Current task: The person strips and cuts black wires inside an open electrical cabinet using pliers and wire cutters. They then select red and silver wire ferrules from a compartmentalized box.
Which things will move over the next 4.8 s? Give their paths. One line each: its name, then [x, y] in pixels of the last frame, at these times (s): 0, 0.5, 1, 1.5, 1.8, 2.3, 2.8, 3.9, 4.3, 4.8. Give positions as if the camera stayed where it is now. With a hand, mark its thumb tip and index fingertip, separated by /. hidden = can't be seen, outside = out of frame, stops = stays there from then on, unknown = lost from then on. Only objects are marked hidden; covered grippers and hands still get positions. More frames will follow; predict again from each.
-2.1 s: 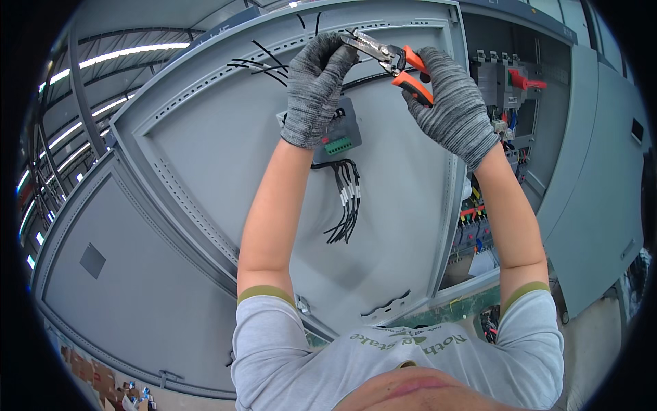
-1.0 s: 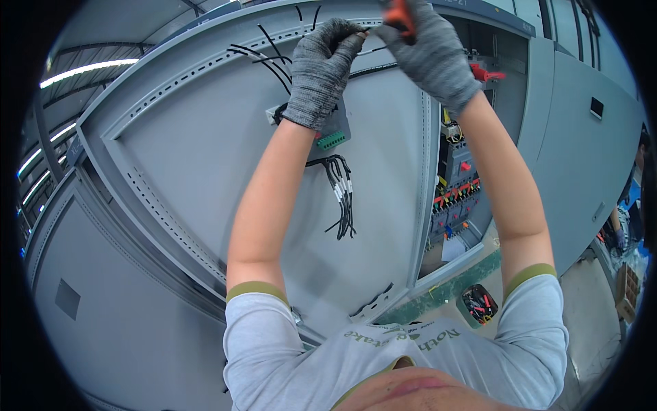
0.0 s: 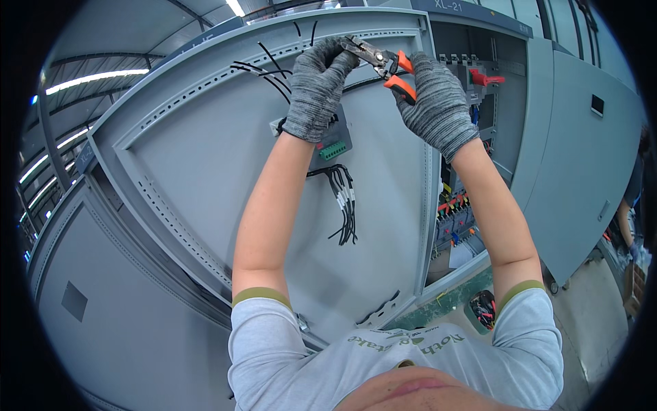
orange-handled wire stripper: [387, 66] [391, 64] [361, 61] [448, 286] [518, 347] [569, 327] [605, 288] [615, 287] [620, 286] [617, 292]
left hand: [354, 53]/[356, 46] [357, 54]/[359, 44] [305, 51]/[312, 41] [292, 213]/[280, 186] [516, 292]/[520, 280] [582, 342]/[583, 329] [601, 285]/[602, 289] [615, 284]/[614, 287] stops
right hand: [402, 93]/[414, 62] [404, 90]/[416, 58] [352, 105]/[368, 84] [445, 310]/[449, 287] [510, 364]/[517, 347] [560, 341]/[569, 328] [607, 305]/[609, 299] unknown

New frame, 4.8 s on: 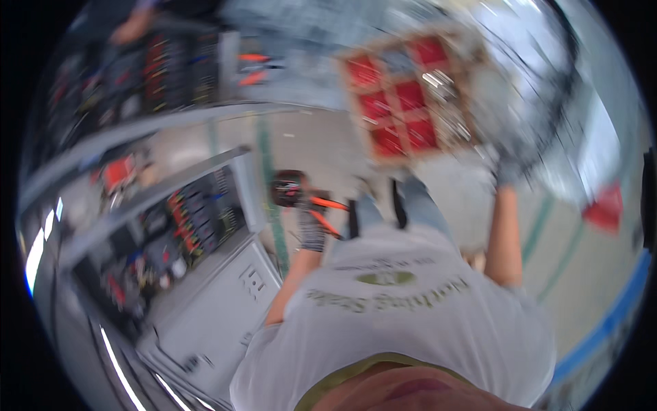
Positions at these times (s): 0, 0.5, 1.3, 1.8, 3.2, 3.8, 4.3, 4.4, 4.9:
orange-handled wire stripper: [310, 206] [321, 197] [316, 204] [312, 207] [323, 201] [327, 193] [358, 177] stops
clear plastic bag: [491, 101] [502, 108] [541, 135] [533, 99] [524, 133] stops
white smartphone: [467, 43] [467, 43] [467, 43] [467, 43] [507, 95] [524, 115] [529, 79] [531, 77] [506, 82]
left hand: [309, 194]/[313, 191] [317, 183]/[322, 181] [315, 195]/[323, 190] [311, 196]/[319, 193] [322, 192]/[327, 186] [330, 180]/[333, 175] [358, 165]/[363, 165] stops
right hand: [498, 137]/[509, 127] [513, 132]/[519, 126] [555, 145]/[557, 138] [527, 113]/[538, 110] [510, 111]/[532, 73] [529, 136]/[554, 97] [530, 97]/[536, 55] [532, 93]/[531, 53] [505, 94]/[499, 61]

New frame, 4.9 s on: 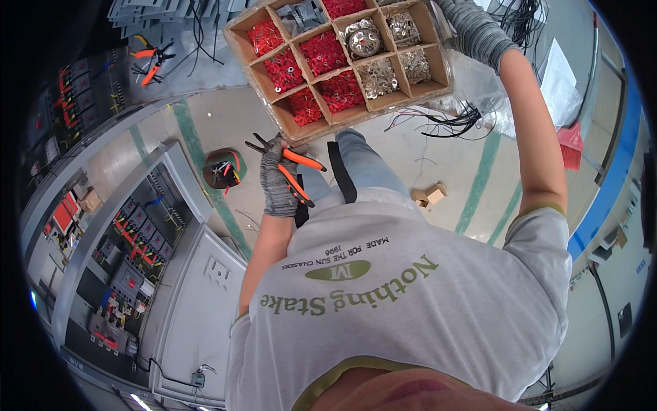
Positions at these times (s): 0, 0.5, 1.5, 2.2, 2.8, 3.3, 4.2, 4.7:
orange-handled wire stripper: [280, 158] [274, 164] [222, 169] [225, 167] [227, 168] [224, 168] [227, 168] [230, 166]
left hand: [277, 147]/[282, 144] [272, 154]/[276, 148] [228, 164]/[231, 151] [228, 161]/[229, 149] [235, 161]/[234, 149] [229, 161]/[229, 151] [231, 160]/[230, 150] [232, 156]/[232, 146]
right hand: [441, 33]/outside [457, 32]/outside [291, 186]/[289, 159] [364, 142]/[345, 120] [329, 151]/[318, 130] [340, 160]/[316, 131] [338, 130]/[324, 110] [313, 132]/[308, 120]

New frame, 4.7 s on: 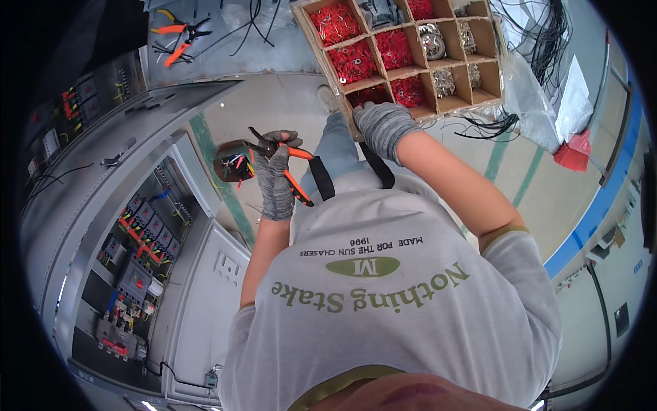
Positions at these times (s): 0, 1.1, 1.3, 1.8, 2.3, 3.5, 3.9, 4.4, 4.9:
orange-handled wire stripper: [282, 156] [387, 121] [441, 97] [446, 96] [448, 96] [471, 129] [479, 133] stops
thin tape roll: [431, 43] [431, 43] [431, 43] [431, 43] [431, 43] [431, 43] [417, 35] [435, 17] [464, 22]
left hand: [286, 146]/[285, 135] [376, 104]/[363, 63] [316, 49]/[324, 28] [317, 30]/[330, 19] [334, 17]/[347, 7] [405, 43]/[428, 38] [397, 53]/[408, 46] [438, 32]/[448, 21] [464, 24]/[482, 22]
right hand: [372, 126]/[364, 113] [371, 148]/[373, 92] [412, 132]/[424, 83] [416, 130]/[426, 84] [417, 128]/[429, 84] [447, 149]/[459, 110] [458, 151]/[470, 115] stops

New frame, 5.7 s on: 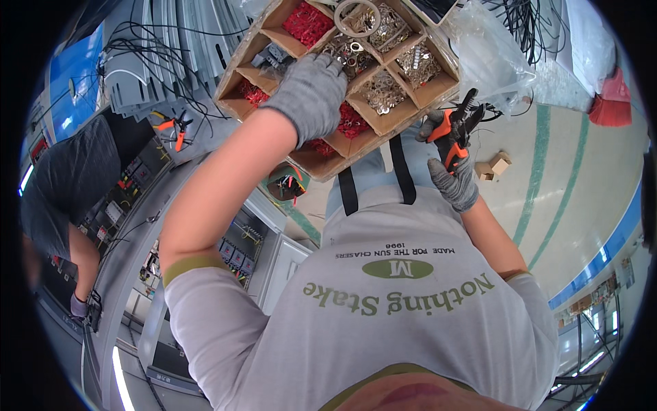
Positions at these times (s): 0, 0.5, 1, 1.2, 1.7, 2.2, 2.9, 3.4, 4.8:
orange-handled wire stripper: [454, 128] [451, 126] [453, 123] [453, 122] [454, 124] [451, 120] [449, 121] [448, 119] [456, 103]
left hand: [329, 107]/[337, 70] [328, 110]/[337, 74] [329, 105]/[334, 67] [327, 107]/[335, 69] [337, 85]/[336, 71] [341, 83]/[344, 65] [337, 83]/[350, 72] [290, 97]/[296, 84] [305, 166]/[306, 157]
right hand: [429, 160]/[436, 112] [427, 156]/[433, 110] [428, 156]/[436, 109] [428, 155]/[437, 107] [429, 155]/[438, 107] [428, 152]/[434, 105] [427, 152]/[434, 104] [428, 151]/[435, 103] [431, 137]/[436, 95]

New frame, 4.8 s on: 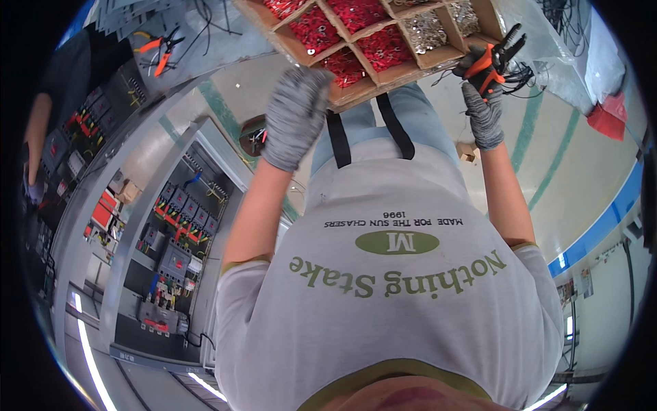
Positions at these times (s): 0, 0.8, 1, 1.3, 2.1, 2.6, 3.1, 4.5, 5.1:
left hand: [324, 87]/[328, 77] [321, 118]/[324, 93] [325, 116]/[342, 87] [330, 103]/[346, 77] [346, 106]/[347, 79] [341, 102]/[344, 89] [344, 105]/[340, 90] [343, 108]/[339, 101] [368, 3]/outside

